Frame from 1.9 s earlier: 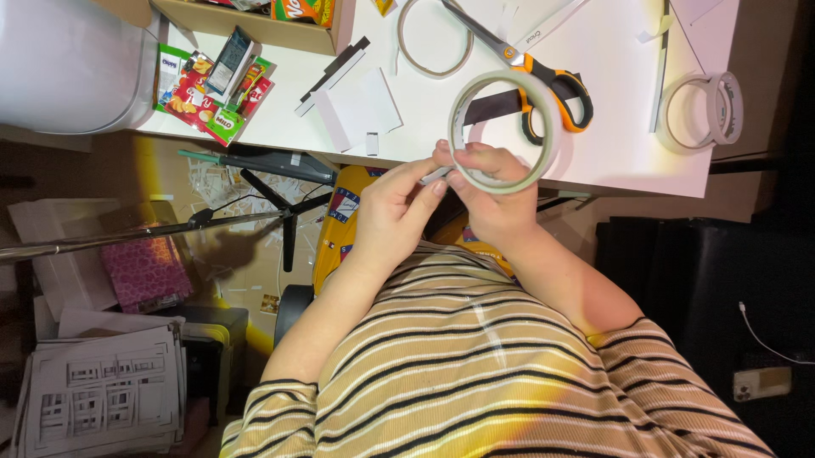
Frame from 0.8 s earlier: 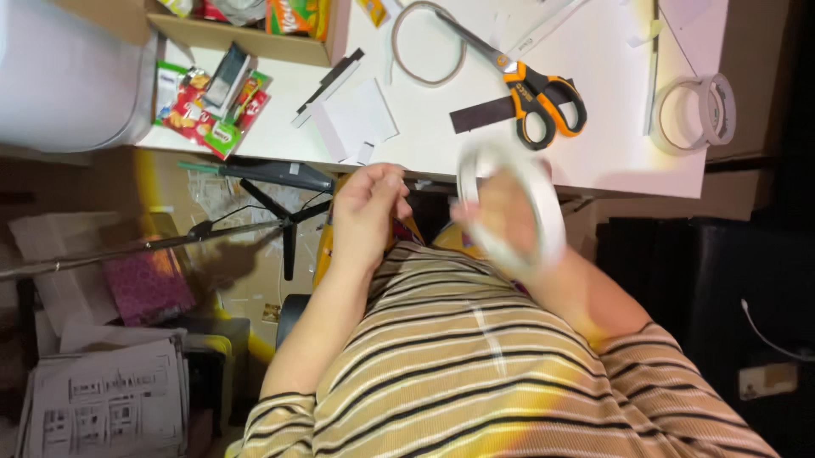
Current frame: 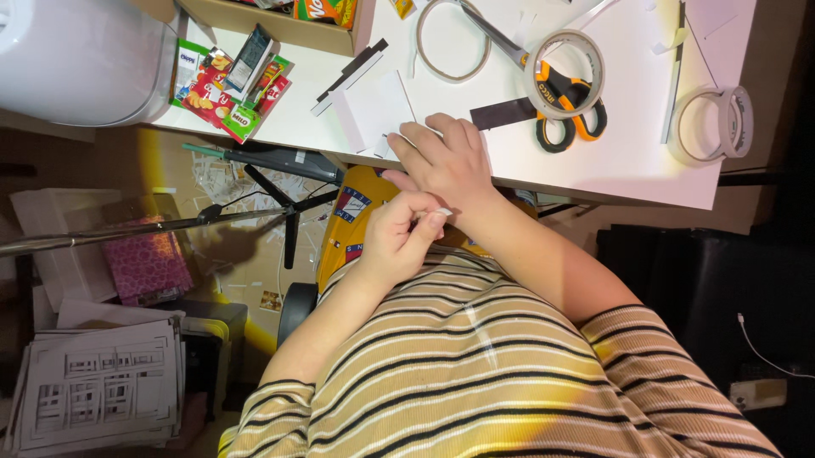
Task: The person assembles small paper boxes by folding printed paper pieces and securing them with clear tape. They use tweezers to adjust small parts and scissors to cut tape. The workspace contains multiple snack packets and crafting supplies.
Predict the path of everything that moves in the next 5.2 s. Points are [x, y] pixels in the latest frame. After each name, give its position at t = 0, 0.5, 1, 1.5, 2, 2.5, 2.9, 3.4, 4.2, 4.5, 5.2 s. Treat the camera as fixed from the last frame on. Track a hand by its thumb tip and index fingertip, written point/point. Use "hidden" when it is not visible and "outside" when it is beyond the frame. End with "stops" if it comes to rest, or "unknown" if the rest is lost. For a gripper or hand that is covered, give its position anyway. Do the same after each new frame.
brown and yellow printed paper box piece with white back: [372, 109] [372, 109] [372, 109] [372, 109] [372, 109] [372, 109] [372, 109] [372, 109] [372, 109] [372, 109] [367, 138]
small black and white paper tab: [385, 146] [469, 124] [476, 162] [457, 178] [457, 183] [456, 177] [465, 171] [469, 183] [449, 182] [435, 182] [387, 169]
left hand: [441, 212]/[443, 213] [444, 181]/[437, 182] [460, 176]/[475, 162] [444, 198]/[455, 176] [447, 198]/[456, 179] [447, 191]/[455, 169] [446, 198]/[460, 163] [456, 199]/[466, 175] [435, 191]/[443, 179] [427, 188]/[430, 178] [370, 168]/[363, 162]
right hand: [382, 167]/[392, 137] [472, 136]/[471, 126] [477, 169]/[473, 171] [458, 179]/[458, 175] [461, 178]/[457, 176] [459, 183]/[454, 179] [465, 174]/[462, 177] [476, 178]/[474, 188] [462, 170]/[453, 177] [446, 178]/[441, 189] [394, 178]/[399, 172]

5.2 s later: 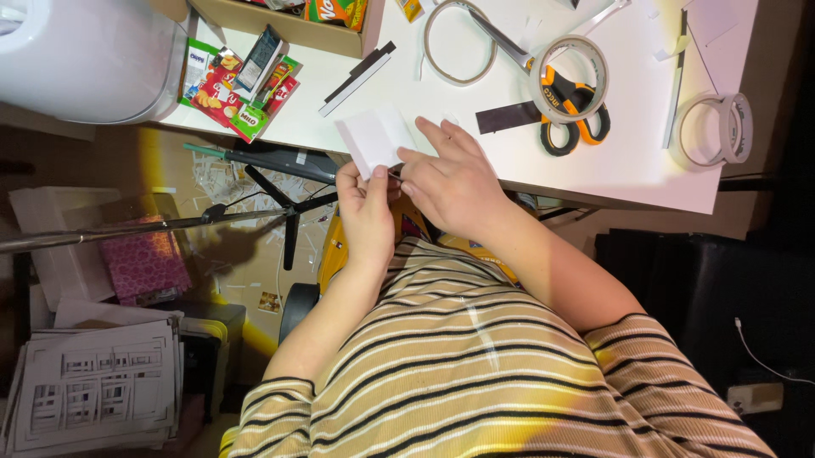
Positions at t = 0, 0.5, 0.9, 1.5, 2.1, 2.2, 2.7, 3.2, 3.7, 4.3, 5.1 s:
brown and yellow printed paper box piece with white back: [374, 140] [424, 199] [435, 198] [435, 197] [435, 196] [432, 207] [392, 172] [395, 155] [418, 151] [414, 157] [428, 174]
small black and white paper tab: [396, 170] [443, 194] [435, 201] [433, 188] [438, 193] [431, 206] [391, 173] [394, 157] [420, 154] [422, 159] [438, 175]
left hand: [377, 170]/[370, 163] [409, 198]/[412, 192] [411, 193]/[427, 190] [421, 196]/[422, 184] [429, 201]/[422, 182] [441, 210]/[427, 200] [365, 183]/[382, 193] [403, 179]/[404, 180] [417, 189]/[423, 194] [417, 198]/[420, 194] [430, 207]/[429, 208]
right hand: [402, 180]/[406, 174] [455, 191]/[453, 193] [446, 197]/[453, 200] [441, 189]/[475, 184] [454, 188]/[463, 148] [447, 202]/[450, 158] [450, 154]/[445, 151] [424, 176]/[449, 114] [471, 141]/[475, 123] [437, 192]/[430, 191] [447, 207]/[443, 211]

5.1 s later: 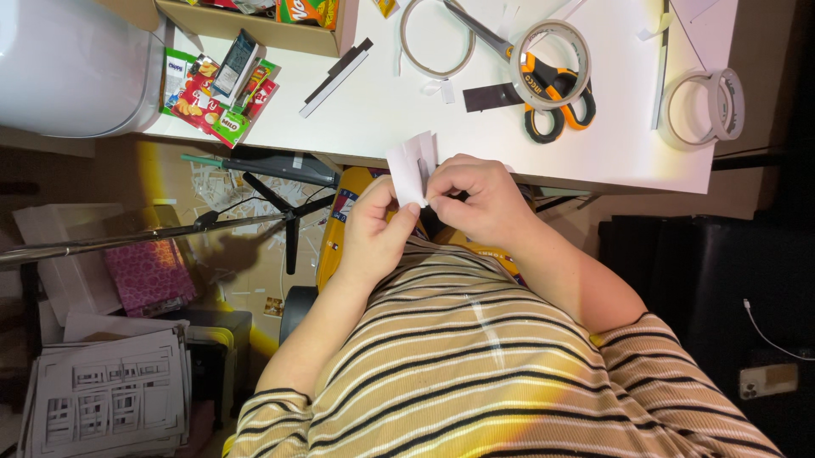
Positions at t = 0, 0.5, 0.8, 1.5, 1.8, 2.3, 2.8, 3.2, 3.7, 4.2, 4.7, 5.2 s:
brown and yellow printed paper box piece with white back: [411, 168] [415, 164] [365, 160] [430, 174] [435, 168] [432, 172] [434, 181] [427, 180] [428, 190] [438, 180] [432, 164] [428, 164]
small black and white paper tab: [423, 169] [423, 167] [365, 163] [430, 186] hidden hidden hidden hidden hidden hidden [431, 175] [430, 179]
left hand: [416, 201]/[415, 203] [408, 199]/[414, 192] [346, 187]/[350, 169] [391, 190]/[414, 166] [422, 191]/[432, 167] [415, 185]/[427, 175] [404, 181]/[404, 169] [418, 196]/[415, 197] [335, 169]/[373, 204] [371, 172]/[393, 194] [405, 188]/[413, 194] [418, 195]/[402, 178]
right hand: [433, 201]/[430, 205] [435, 193]/[434, 199] [467, 180]/[468, 192] [439, 207]/[440, 207] [440, 192]/[443, 178] [431, 200]/[438, 194] [431, 207]/[434, 205] [433, 210]/[437, 207] [435, 216]/[441, 215] [446, 206]/[450, 206] [445, 195]/[450, 161] [436, 197]/[442, 190]

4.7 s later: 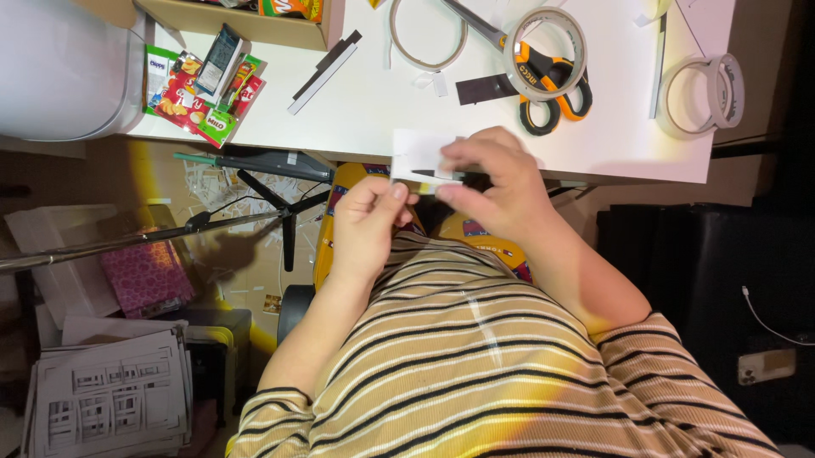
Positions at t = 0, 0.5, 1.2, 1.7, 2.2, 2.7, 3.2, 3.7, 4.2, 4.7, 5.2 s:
brown and yellow printed paper box piece with white back: [425, 160] [421, 160] [416, 162] [416, 161] [420, 161] [399, 156] [429, 189] [429, 183] [428, 188] [442, 197] [444, 198]
small black and white paper tab: [424, 172] [424, 175] [424, 175] [416, 172] [409, 169] [401, 166] [419, 199] [420, 186] [421, 187] [444, 196] hidden
curled white tape backing strip: hidden hidden hidden hidden hidden [524, 118] [481, 90] stops
left hand: [398, 185]/[407, 191] [412, 192]/[395, 174] [407, 192]/[407, 191] [422, 201]/[418, 189] [421, 201]/[421, 193] [379, 190]/[381, 181] [392, 196]/[398, 194] [403, 189]/[399, 177] [408, 200]/[396, 167] [435, 225]/[422, 170] [438, 228]/[424, 173]
right hand: [439, 192]/[443, 156] [430, 194]/[436, 186] [449, 176]/[456, 166] [429, 191]/[420, 187] [433, 185]/[427, 190] [545, 128]/[528, 135] [466, 171]/[455, 150] [443, 178]/[451, 172] [462, 179]/[450, 173] [465, 187]/[463, 179] [457, 184]/[459, 174]

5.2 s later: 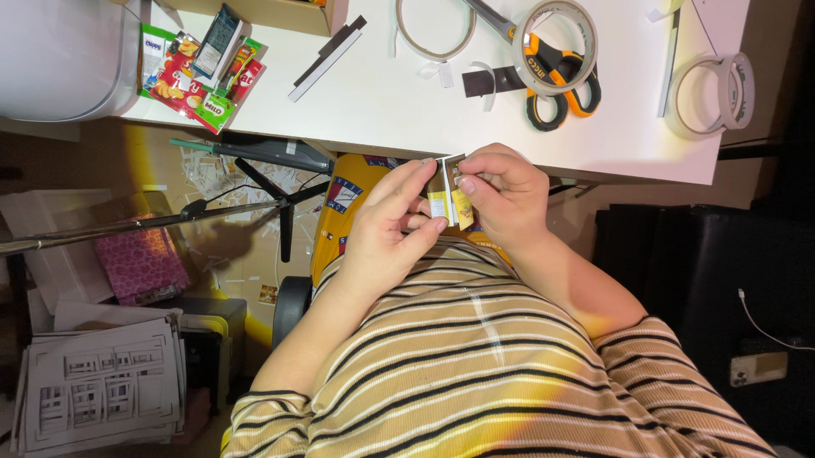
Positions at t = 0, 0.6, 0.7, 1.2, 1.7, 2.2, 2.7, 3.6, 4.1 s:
left hand: [441, 223]/[428, 165] [442, 222]/[426, 163] [442, 221]/[426, 162] [445, 218]/[429, 161] [447, 219]/[430, 161] [427, 197]/[424, 175] stops
right hand: [461, 178]/[464, 168] [456, 178]/[459, 169] [456, 177]/[458, 169] [472, 169]/[469, 157] [466, 171]/[460, 161] [460, 183]/[459, 173] [454, 182]/[457, 171] [449, 180]/[441, 166] [452, 178]/[442, 166]

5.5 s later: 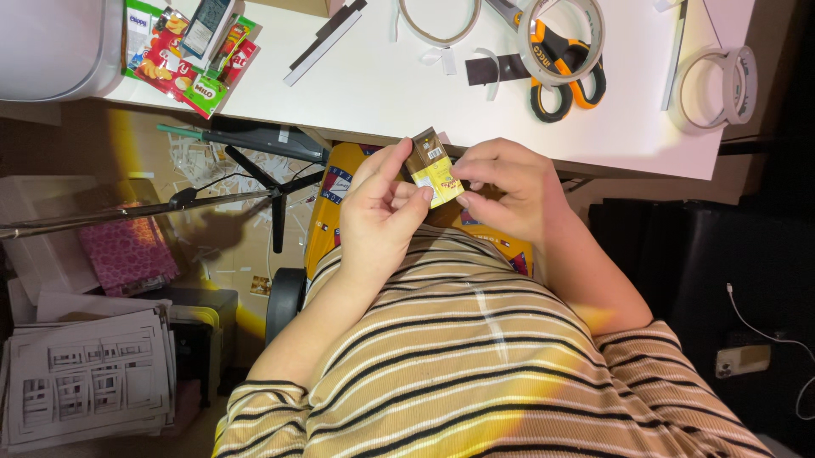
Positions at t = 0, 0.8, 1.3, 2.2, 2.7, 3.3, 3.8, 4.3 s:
brown and yellow printed paper box piece with white back: [432, 168] [434, 165] [435, 165] [440, 172] [440, 171] [441, 172] [443, 174] [445, 178]
left hand: [425, 192]/[401, 143] [434, 198]/[400, 139] [435, 198]/[403, 140] [430, 192]/[407, 145] [432, 193]/[408, 145] [433, 194]/[409, 147] [435, 195]/[414, 148] [437, 199]/[417, 151]
right hand: [459, 194]/[451, 174] [462, 184]/[454, 182] [462, 194]/[454, 189] [461, 173]/[459, 159] [458, 175]/[460, 161] [450, 182]/[461, 161] [448, 185]/[457, 158] [459, 178]/[451, 159]

